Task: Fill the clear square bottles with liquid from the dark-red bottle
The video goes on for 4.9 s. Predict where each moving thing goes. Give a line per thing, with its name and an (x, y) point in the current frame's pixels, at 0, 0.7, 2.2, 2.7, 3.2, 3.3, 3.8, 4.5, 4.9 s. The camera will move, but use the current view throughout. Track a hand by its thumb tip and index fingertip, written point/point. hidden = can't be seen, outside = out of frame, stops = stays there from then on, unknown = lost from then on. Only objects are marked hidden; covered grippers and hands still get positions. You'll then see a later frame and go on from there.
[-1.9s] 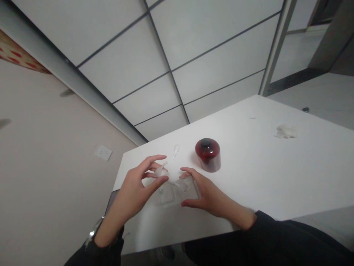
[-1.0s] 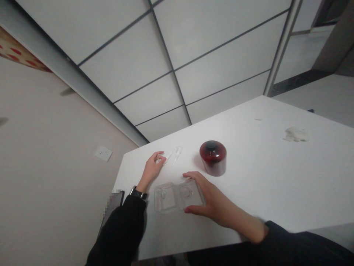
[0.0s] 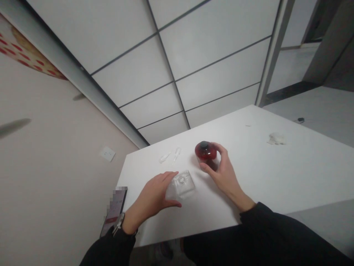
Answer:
dark-red round bottle: (206, 155) (207, 157) (197, 189) (222, 159) (221, 158) (218, 160) (206, 191) (192, 208) (187, 205)
small black bottle cap: (204, 146) (207, 148) (181, 183) (181, 154) (197, 157) (197, 158) stops
clear square glass bottle: (167, 184) (167, 184) (167, 184) (167, 184) (167, 184) (167, 184) (167, 184) (156, 191) (149, 204)
left hand: (179, 206)/(180, 174) (178, 191)/(177, 171) (183, 188)/(184, 182) (184, 159)/(184, 153) (195, 162)/(200, 158) (196, 162)/(200, 158) (165, 181)/(159, 161) (162, 203)/(155, 183) (153, 221)/(147, 182)
right hand: (201, 161)/(213, 144) (200, 165)/(211, 145) (193, 203)/(189, 168) (213, 164)/(223, 142) (210, 163)/(220, 143) (208, 166)/(217, 145) (200, 208)/(194, 174) (185, 230)/(179, 188) (183, 226)/(179, 190)

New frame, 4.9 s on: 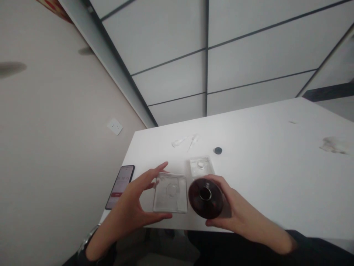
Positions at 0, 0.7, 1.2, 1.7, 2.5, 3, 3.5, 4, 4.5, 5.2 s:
left hand: (170, 212)/(165, 166) (173, 215)/(174, 168) (172, 213)/(180, 165) (172, 214)/(182, 165) (172, 213)/(184, 165) (173, 214)/(186, 166) (175, 214)/(188, 167) (179, 215)/(184, 171) (179, 214)/(185, 170) (175, 211)/(189, 169)

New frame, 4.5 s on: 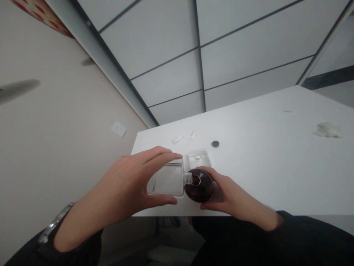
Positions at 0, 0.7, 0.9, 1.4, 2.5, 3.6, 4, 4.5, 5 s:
clear square glass bottle: (168, 179) (169, 178) (170, 177) (171, 177) (178, 178) (185, 179) (190, 179) (195, 181) (200, 182)
left hand: (175, 197)/(179, 160) (172, 195)/(182, 159) (172, 195)/(183, 158) (173, 194)/(185, 158) (177, 189)/(192, 163) (182, 189)/(202, 164) (185, 190)/(209, 161) (189, 190)/(203, 171) (191, 189)/(201, 173)

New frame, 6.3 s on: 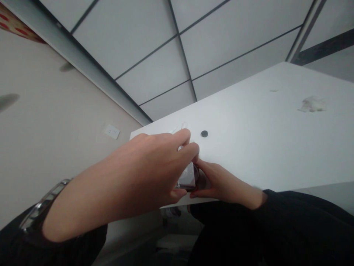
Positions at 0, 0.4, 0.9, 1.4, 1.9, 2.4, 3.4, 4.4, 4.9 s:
dark-red round bottle: (197, 178) (198, 178) (198, 178) (198, 178) (198, 178) (192, 178) (187, 174) (203, 175) (200, 174)
clear square glass bottle: (186, 176) (187, 176) (188, 176) (187, 176) (188, 178) (179, 174) (152, 169) (168, 164) (170, 162)
left hand: (181, 179)/(183, 163) (184, 180)/(185, 163) (184, 178)/(184, 164) (181, 177)/(185, 163) (183, 179)/(185, 166) (175, 180)/(185, 164) (162, 185)/(163, 154) (166, 173)/(159, 154) (168, 173)/(159, 153)
right hand: (189, 197)/(183, 162) (189, 196)/(182, 165) (189, 197)/(182, 164) (189, 196)/(182, 163) (189, 197)/(182, 162) (188, 197)/(182, 163) (190, 196)/(182, 163) (199, 195)/(195, 161) (198, 194)/(192, 161)

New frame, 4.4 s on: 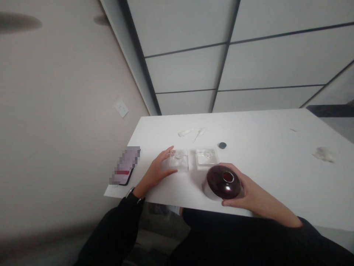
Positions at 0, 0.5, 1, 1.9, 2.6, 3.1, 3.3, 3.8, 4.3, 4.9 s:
dark-red round bottle: (222, 183) (220, 181) (222, 182) (237, 181) (220, 181) (211, 183) stops
clear square glass bottle: (207, 158) (207, 158) (207, 158) (206, 159) (190, 177) (186, 175) stops
left hand: (177, 170)/(173, 147) (176, 170)/(172, 146) (177, 170)/(167, 143) (209, 170)/(207, 148) (194, 189)/(191, 166) (191, 191)/(191, 171) (191, 192)/(194, 173) (193, 192)/(201, 176) (195, 192)/(205, 175) (193, 190)/(204, 173)
right hand: (217, 202)/(213, 167) (216, 201)/(210, 166) (219, 204)/(210, 170) (239, 208)/(222, 169) (220, 204)/(211, 167) (210, 204)/(204, 159) stops

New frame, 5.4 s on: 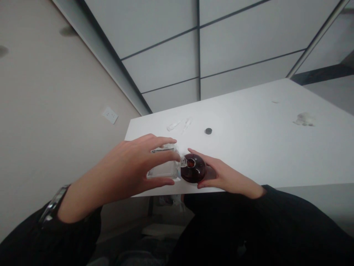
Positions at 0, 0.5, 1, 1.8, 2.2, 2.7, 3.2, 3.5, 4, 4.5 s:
left hand: (171, 178)/(178, 161) (173, 179)/(181, 146) (171, 176)/(180, 144) (171, 177)/(178, 145) (172, 176)/(178, 144) (172, 176)/(179, 147) (171, 174)/(178, 145) (170, 173)/(178, 145) (172, 174)/(181, 147) (169, 174)/(181, 147)

